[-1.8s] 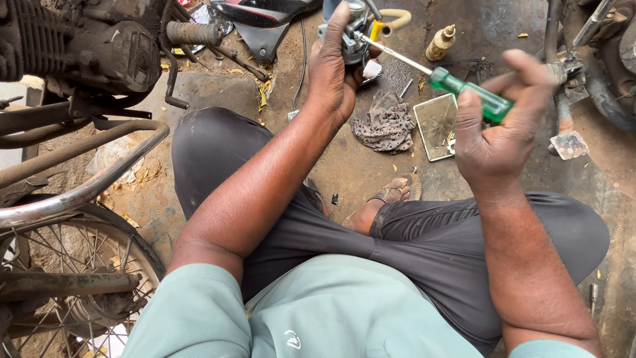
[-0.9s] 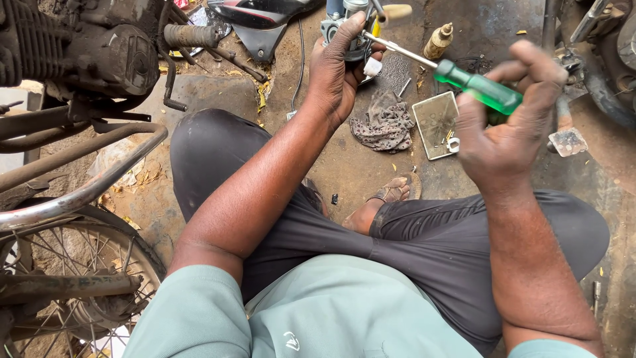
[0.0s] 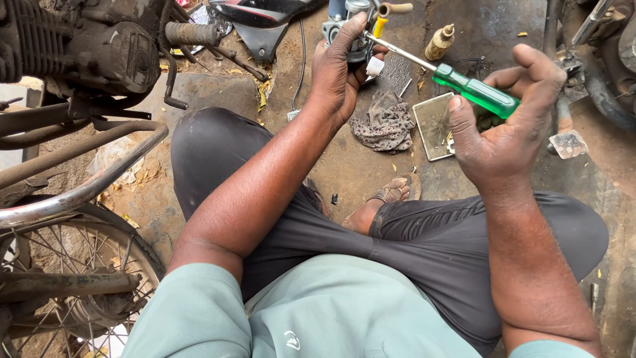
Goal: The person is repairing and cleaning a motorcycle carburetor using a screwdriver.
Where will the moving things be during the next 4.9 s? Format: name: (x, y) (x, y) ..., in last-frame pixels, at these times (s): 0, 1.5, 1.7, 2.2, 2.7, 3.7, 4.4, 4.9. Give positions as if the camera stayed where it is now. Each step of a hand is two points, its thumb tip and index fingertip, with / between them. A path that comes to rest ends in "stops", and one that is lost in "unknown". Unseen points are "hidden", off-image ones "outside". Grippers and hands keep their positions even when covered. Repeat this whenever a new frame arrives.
metal carburetor with hose: (354, 32) (401, 67) (400, 65) (410, 75) (409, 69) (389, 64) (386, 58) (409, 67)
green-handled screwdriver: (453, 80) (430, 141) (425, 146) (446, 142) (434, 145) (430, 145) (436, 137) (466, 146)
left hand: (358, 24)/(360, 28) (410, 70)/(390, 64) (399, 62)/(389, 60) (404, 59)/(398, 59) (405, 57)/(393, 58) (386, 49)/(383, 64) (394, 48)/(371, 51) (415, 68)/(384, 51)
right hand: (464, 102)/(524, 63) (421, 98)/(423, 94) (424, 109)/(422, 96) (443, 84)/(438, 100) (440, 93)/(435, 97) (432, 93)/(431, 94) (413, 98)/(432, 68) (437, 100)/(442, 104)

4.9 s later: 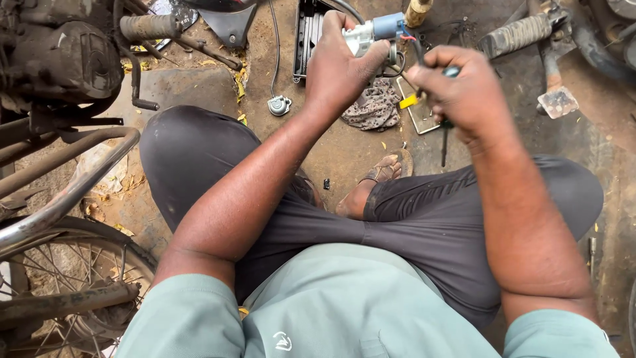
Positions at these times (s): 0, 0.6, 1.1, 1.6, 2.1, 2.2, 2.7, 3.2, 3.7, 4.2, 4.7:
metal carburetor with hose: (378, 42) (385, 85) (379, 96) (356, 48) (367, 48) (368, 48) (364, 44) (371, 42) (374, 47) stops
green-handled screwdriver: (446, 119) (465, 66) (411, 79) (417, 84) (404, 82) (405, 82) (404, 82) (404, 115) stops
left hand: (384, 42)/(350, 28) (387, 75)/(381, 70) (397, 58)/(397, 76) (346, 7)/(352, 34) (359, 22)/(350, 40) (361, 25)/(352, 41) (356, 20)/(345, 34) (395, 39)/(353, 35) (396, 38)/(356, 42) (391, 35)/(356, 39) (367, 19)/(352, 33)
right hand: (411, 73)/(417, 77) (432, 67)/(435, 61) (396, 72)/(388, 51) (385, 79)/(389, 71) (365, 75)/(377, 69) (367, 75)/(379, 69) (367, 71)/(379, 50) (390, 68)/(387, 70) (391, 73)/(390, 75) (391, 68)/(390, 74) (382, 71)/(381, 66)

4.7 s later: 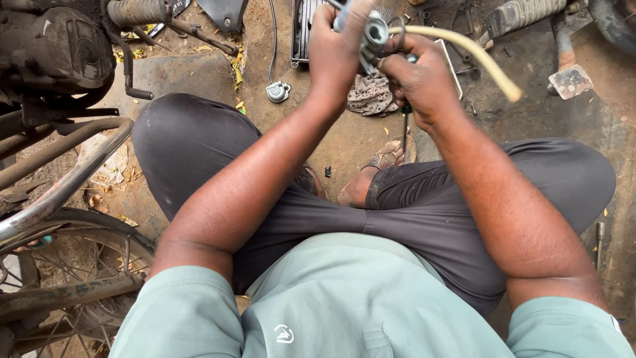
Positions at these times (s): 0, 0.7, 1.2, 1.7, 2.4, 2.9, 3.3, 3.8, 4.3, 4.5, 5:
metal carburetor with hose: (369, 36) (329, 42) (340, 43) (340, 35) (339, 21) outside (334, 9) (359, 22) (380, 75) (383, 76) (379, 101)
green-handled screwdriver: (407, 104) (406, 118) (399, 126) (400, 83) (548, 50) (436, 58) (424, 49) (434, 44) (441, 38) (441, 48) (421, 41)
left hand: (367, 5)/(352, 21) (308, 6)/(328, 12) (317, 10)/(332, 17) unknown
right hand: (383, 60)/(382, 55) (384, 98)/(378, 99) (372, 107)/(370, 107) (391, 59)/(396, 43) (580, 51)/(568, 31) (459, 69)/(501, 54) (426, 58)/(476, 43) (448, 23)/(493, 11) (458, 23)/outside (449, 26)/outside (440, 5)/(417, 24)

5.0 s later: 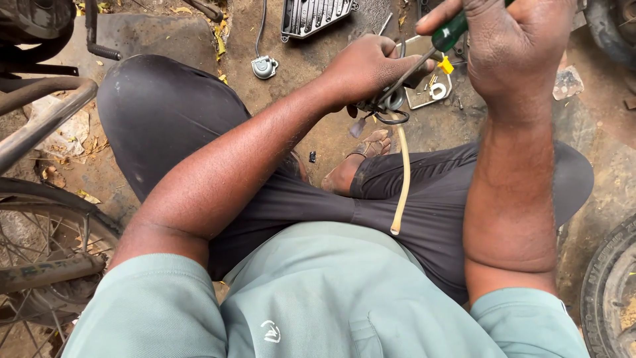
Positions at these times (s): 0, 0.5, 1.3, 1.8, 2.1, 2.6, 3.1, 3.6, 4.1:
metal carburetor with hose: (388, 93) (390, 95) outside outside outside outside outside outside outside
green-handled screwdriver: (449, 32) (446, 28) (409, 68) (440, 6) (533, 6) (448, 29) (428, 32) (428, 29) (443, 38)
left hand: (430, 68)/(389, 80) (431, 69)/(403, 86) outside outside outside outside outside outside outside
right hand: outside/(447, 12) outside/(442, 8) (382, 19)/(384, 8) (427, 25)/(434, 3) (537, 5)/outside (459, 42)/(519, 26) (427, 47)/(435, 9) (439, 48)/(444, 16) (451, 45)/(446, 15)

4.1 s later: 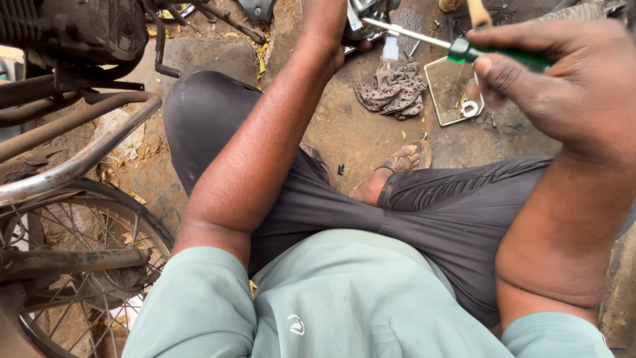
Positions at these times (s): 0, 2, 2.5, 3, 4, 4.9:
metal carburetor with hose: (366, 16) hidden outside outside outside (369, 5)
green-handled screwdriver: (469, 52) (387, 117) stops
silver metal screwdriver: (413, 50) (413, 50) (413, 50) (414, 61) (406, 47) (396, 50)
dirty patterned rag: (392, 92) (392, 92) (387, 62) (386, 90) (371, 92) (371, 92)
right hand: (476, 58)/(471, 30) (396, 118)/(389, 108) (402, 76)/(400, 65) (404, 61)/(417, 60) (418, 51)/(410, 55) (395, 57)/(393, 29)

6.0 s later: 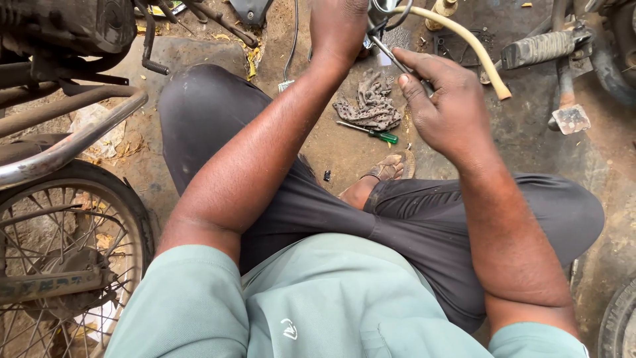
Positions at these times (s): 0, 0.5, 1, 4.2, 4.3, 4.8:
metal carburetor with hose: (379, 16) (373, 11) (387, 10) (410, 37) (409, 36) (415, 41)
silver metal screwdriver: (405, 71) (399, 71) (457, 84) (486, 82) (483, 84) (483, 87)
left hand: outside outside outside (413, 8)/(395, 22) (410, 9)/(394, 20) (431, 8)/(403, 23)
right hand: (400, 80)/(397, 49) (396, 81)/(395, 54) (445, 96)/(466, 59) (467, 88)/(527, 78) (463, 96)/(521, 82) (465, 99)/(520, 87)

